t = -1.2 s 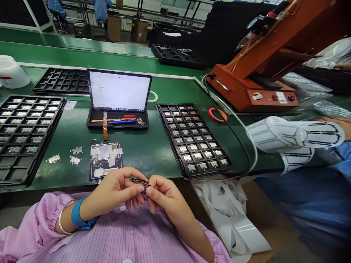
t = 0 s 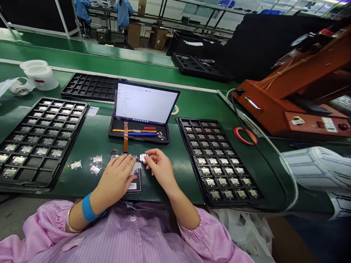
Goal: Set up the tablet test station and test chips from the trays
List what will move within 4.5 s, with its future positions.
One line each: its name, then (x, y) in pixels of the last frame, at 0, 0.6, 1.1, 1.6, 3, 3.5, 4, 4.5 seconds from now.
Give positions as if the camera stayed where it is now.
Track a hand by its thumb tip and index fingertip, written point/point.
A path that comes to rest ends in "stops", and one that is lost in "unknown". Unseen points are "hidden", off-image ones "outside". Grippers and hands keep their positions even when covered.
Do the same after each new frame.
left hand: (134, 174)/(136, 161) (134, 174)/(137, 161) (133, 173)/(138, 160) (134, 173)/(137, 157) (134, 174)/(136, 160) (138, 169)/(138, 159) (144, 161)/(149, 153) (146, 160)/(146, 160)
right hand: (144, 156)/(145, 154) (144, 156)/(144, 154) (143, 156)/(143, 155) (148, 156)/(149, 153) (149, 160)/(147, 157) (154, 157)/(151, 155) (151, 157)/(150, 155) (148, 155)/(150, 161)

